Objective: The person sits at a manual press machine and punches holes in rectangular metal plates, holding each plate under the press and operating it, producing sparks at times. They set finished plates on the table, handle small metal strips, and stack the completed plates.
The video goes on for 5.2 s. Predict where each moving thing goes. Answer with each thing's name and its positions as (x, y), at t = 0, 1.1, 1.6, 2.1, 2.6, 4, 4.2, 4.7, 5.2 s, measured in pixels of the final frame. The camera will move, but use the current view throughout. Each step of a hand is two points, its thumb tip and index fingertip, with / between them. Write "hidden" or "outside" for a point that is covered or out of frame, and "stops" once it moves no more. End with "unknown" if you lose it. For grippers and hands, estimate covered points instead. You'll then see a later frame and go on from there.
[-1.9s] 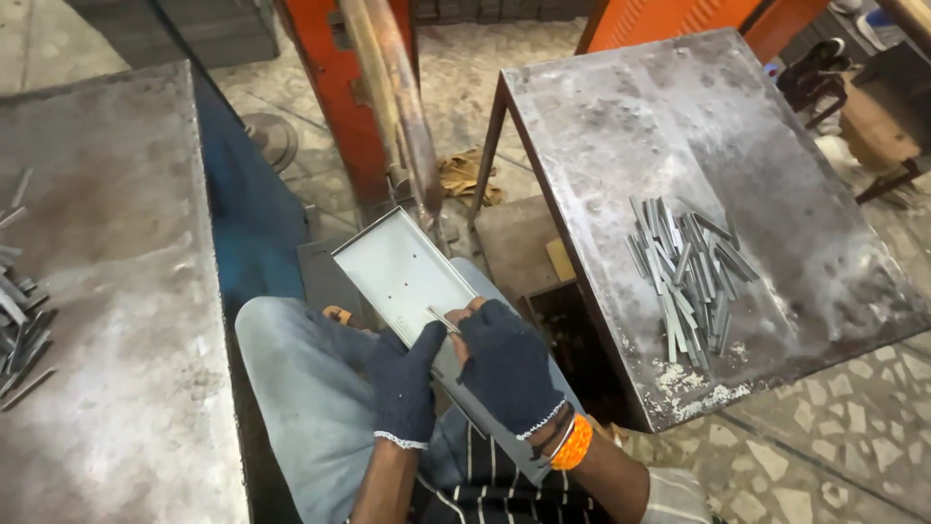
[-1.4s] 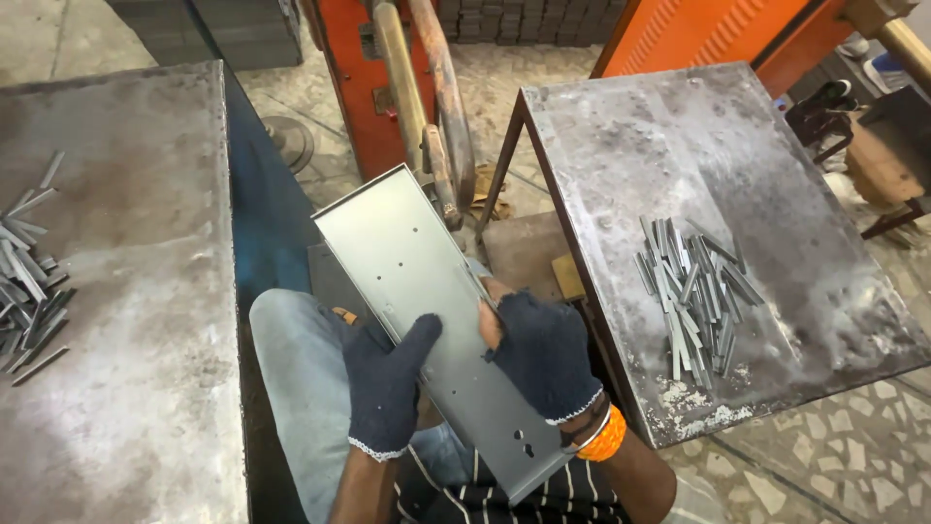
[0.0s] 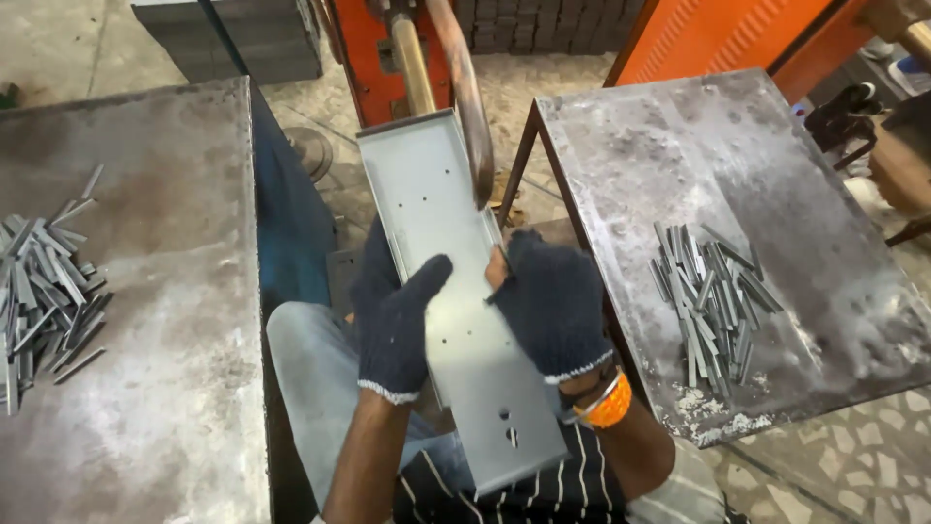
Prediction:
rectangular perforated metal plate: (455, 298) (449, 256) (457, 256) (455, 246) (441, 256) outside outside outside outside
rectangular perforated metal plate: hidden hidden hidden hidden hidden hidden hidden outside (66, 477)
small flat metal spacer: hidden hidden hidden hidden hidden (257, 473) (261, 471) (270, 448) (275, 441)
left hand: (443, 266)/(415, 217) (425, 241)/(394, 183) (421, 240)/(394, 181) (422, 240)/(397, 181) (427, 254)/(407, 195) outside outside outside (249, 434)/(241, 436)
right hand: (494, 251)/(518, 269) (489, 263)/(497, 254) (483, 265)/(496, 262) (482, 265)/(497, 261) (485, 291)/(497, 287) (273, 480)/(290, 463) (279, 478)/(295, 457) (284, 457)/(301, 439) (281, 445)/(290, 431)

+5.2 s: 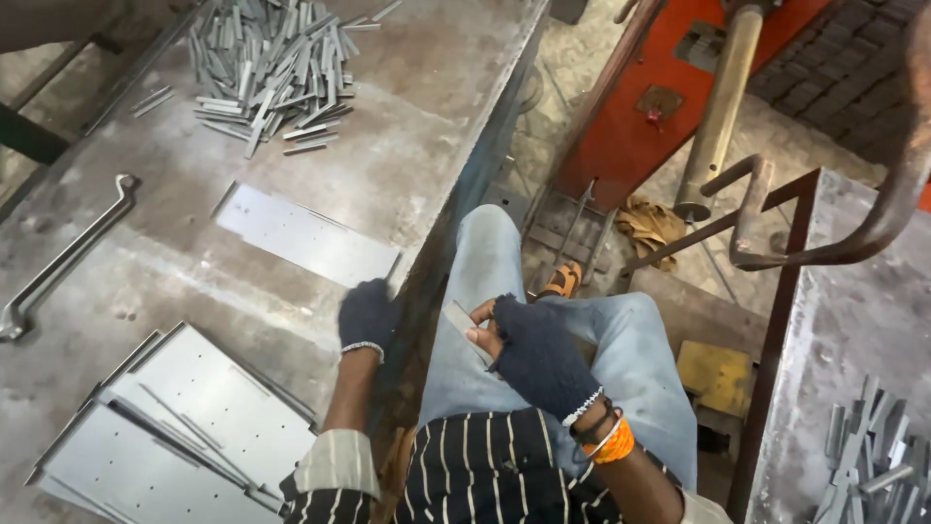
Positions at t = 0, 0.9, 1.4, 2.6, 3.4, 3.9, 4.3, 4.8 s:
rectangular perforated metal plate: (308, 237) (387, 269) (490, 232) (858, 470) (899, 455) (925, 462) outside outside
small flat metal spacer: (464, 326) (503, 320) (548, 295) hidden hidden hidden hidden hidden
narrow metal strip: hidden hidden hidden hidden (771, 405) (833, 436) (875, 450) (914, 397)
left hand: (398, 294)/(389, 290) (406, 295)/(365, 253) (462, 211)/(451, 204) (723, 371)/(726, 366) (708, 393)/(709, 389) (727, 398)/(724, 389) (801, 428)/(792, 409) (819, 367)/(782, 269)
right hand: (470, 334)/(476, 327) (505, 325)/(513, 323) (554, 294)/(552, 289) (851, 447)/(875, 463) (774, 416)/(782, 413) (831, 434)/(866, 426) (870, 463)/(880, 429) (899, 406)/(906, 399)

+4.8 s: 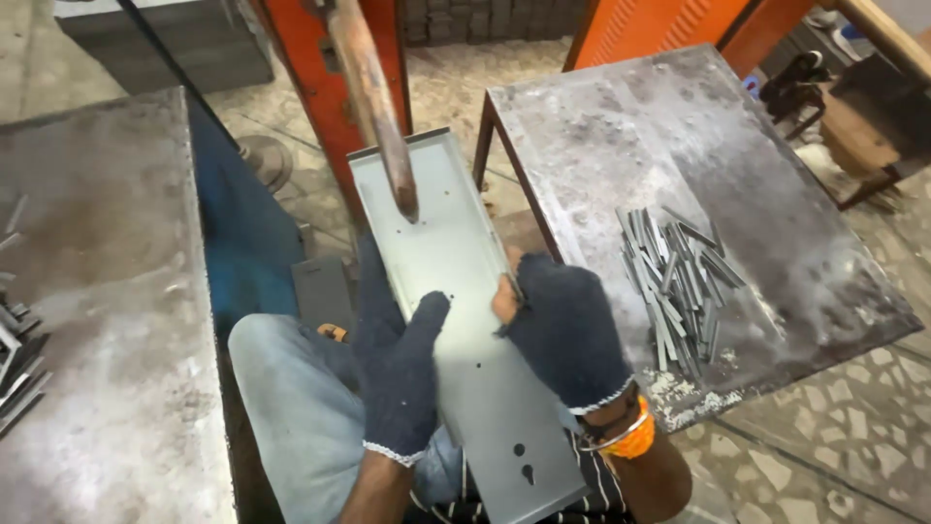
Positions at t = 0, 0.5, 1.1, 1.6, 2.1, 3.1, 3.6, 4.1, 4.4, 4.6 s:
rectangular perforated metal plate: (458, 323) (401, 322) (393, 324) (374, 270) (363, 265) (369, 319) (341, 342) (301, 379) (295, 390) (282, 402)
narrow metal strip: (505, 266) (443, 261) (432, 263) (424, 236) (422, 250) (416, 280) (382, 291) (334, 304) hidden hidden
left hand: (438, 295)/(381, 238) (375, 296)/(328, 244) (369, 299)/(333, 250) (350, 241)/(319, 185) (335, 229)/(303, 169) (344, 282)/(318, 226) (312, 308)/(289, 254) (280, 360)/(235, 311) (278, 378)/(226, 331) (261, 381)/(209, 342)
right hand: (499, 281)/(506, 270) (438, 282)/(456, 286) (426, 295)/(439, 293) (439, 278)/(454, 271) (420, 283)/(438, 275) (429, 358)/(433, 333) (371, 355)/(407, 338) (321, 332)/(368, 333) (313, 298)/(353, 302) (303, 305)/(335, 309)

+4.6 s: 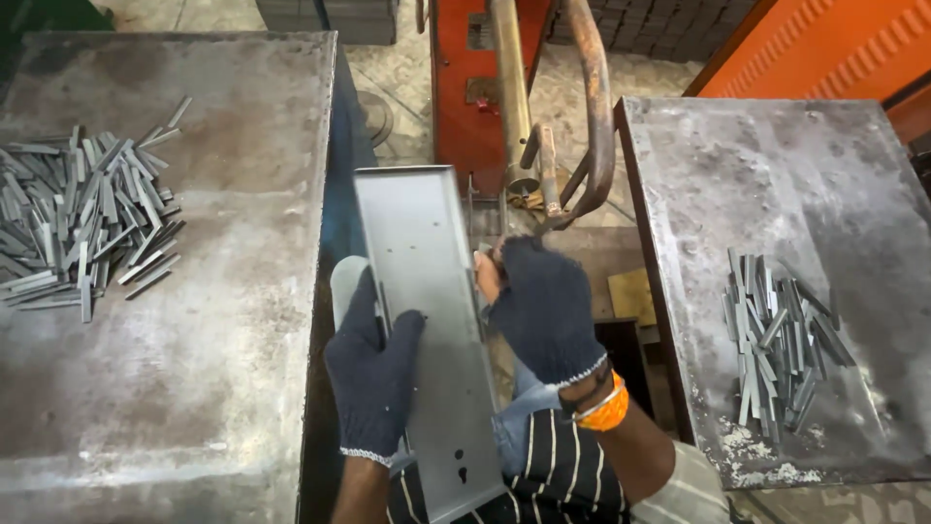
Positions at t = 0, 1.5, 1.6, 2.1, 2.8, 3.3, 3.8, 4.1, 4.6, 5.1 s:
rectangular perforated metal plate: (431, 341) outside outside outside outside outside hidden hidden hidden hidden
rectangular perforated metal plate: hidden (83, 420) (83, 420) (201, 389) (226, 328) (348, 329) (524, 364) (607, 380) (656, 352) (669, 340)
small flat metal spacer: hidden (323, 422) (319, 421) (324, 398) (347, 367) (410, 316) hidden hidden hidden hidden
left hand: (413, 317)/(373, 269) outside outside (280, 388)/(264, 366) (267, 334)/(203, 314) (317, 282)/(329, 276) (502, 313)/(516, 315) (584, 324)/(586, 327) (635, 319)/(634, 315) (642, 321)/(640, 308)
right hand: (477, 258)/(501, 270) (323, 433)/(320, 427) (317, 433)/(317, 426) (319, 410)/(318, 402) (344, 377)/(343, 373) (390, 312)/(399, 324) (670, 349)/(676, 353) (748, 335)/(765, 341) (714, 335)/(719, 337) (697, 317)/(703, 313)

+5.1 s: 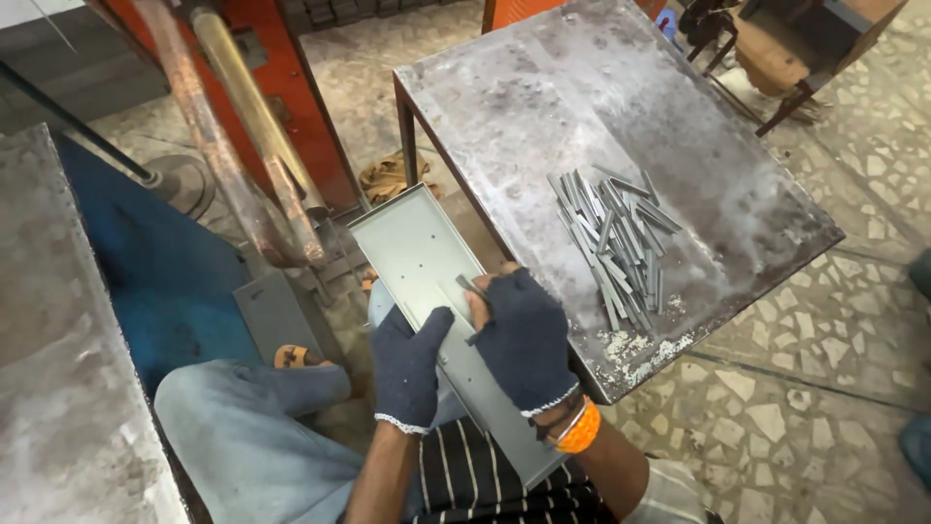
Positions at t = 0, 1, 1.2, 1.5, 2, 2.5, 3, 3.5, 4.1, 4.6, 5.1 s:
rectangular perforated metal plate: (455, 330) (441, 335) (412, 333) (326, 354) (305, 366) (317, 383) (278, 311) (279, 301) stops
narrow metal strip: (468, 288) (486, 281) (467, 278) (364, 283) (341, 289) (349, 302) hidden hidden hidden hidden hidden
left hand: (442, 313)/(443, 298) (428, 317)/(421, 291) (410, 327)/(307, 262) (298, 336)/(217, 288) (277, 344)/(200, 300) (291, 358)/(238, 314) (243, 275)/(169, 211) (238, 261)/(182, 202) (249, 300)/(204, 241) (261, 296)/(193, 232) (257, 303)/(185, 234)
right hand: (473, 294)/(480, 286) (492, 315)/(483, 271) (468, 307)/(468, 285) (366, 312)/(363, 291) (342, 326)/(353, 307) (354, 340)/(372, 340) (352, 300)/(365, 288) (345, 292)/(358, 281) (346, 295)/(358, 285) (340, 289)/(362, 285) (343, 292)/(344, 265)

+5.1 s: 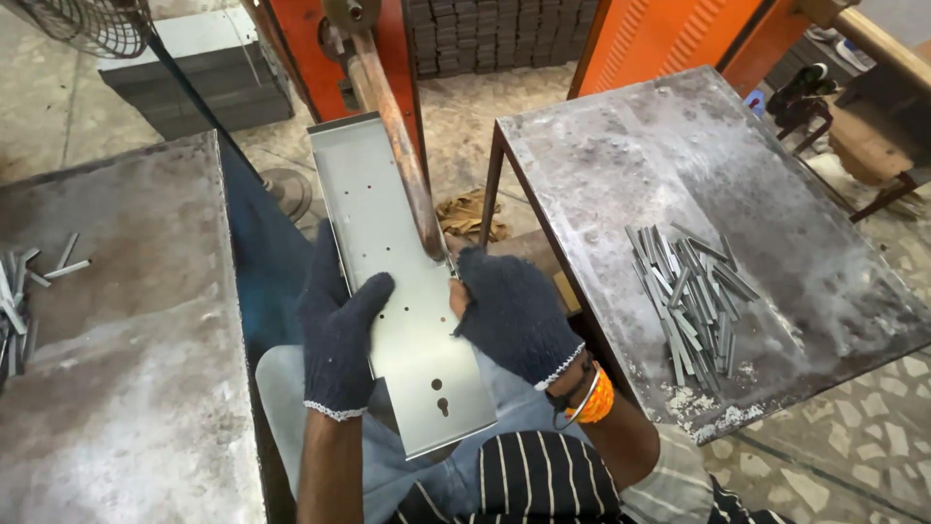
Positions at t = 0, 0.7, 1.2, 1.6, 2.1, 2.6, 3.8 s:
rectangular perforated metal plate: (399, 285) (397, 282) (404, 303) (402, 318) (323, 396) outside hidden
small flat metal spacer: hidden hidden hidden hidden hidden outside (413, 373)
narrow metal strip: hidden hidden hidden (439, 266) (350, 340) hidden hidden
left hand: (386, 284)/(339, 220) (380, 280)/(338, 227) (387, 303)/(350, 246) (384, 320)/(363, 276) (309, 403)/(277, 373) outside (380, 367)/(373, 349)
right hand: (455, 286)/(458, 264) (453, 287)/(464, 275) (461, 315)/(455, 262) (434, 306)/(465, 298) (375, 388)/(400, 383) outside/(276, 521) (417, 376)/(405, 364)

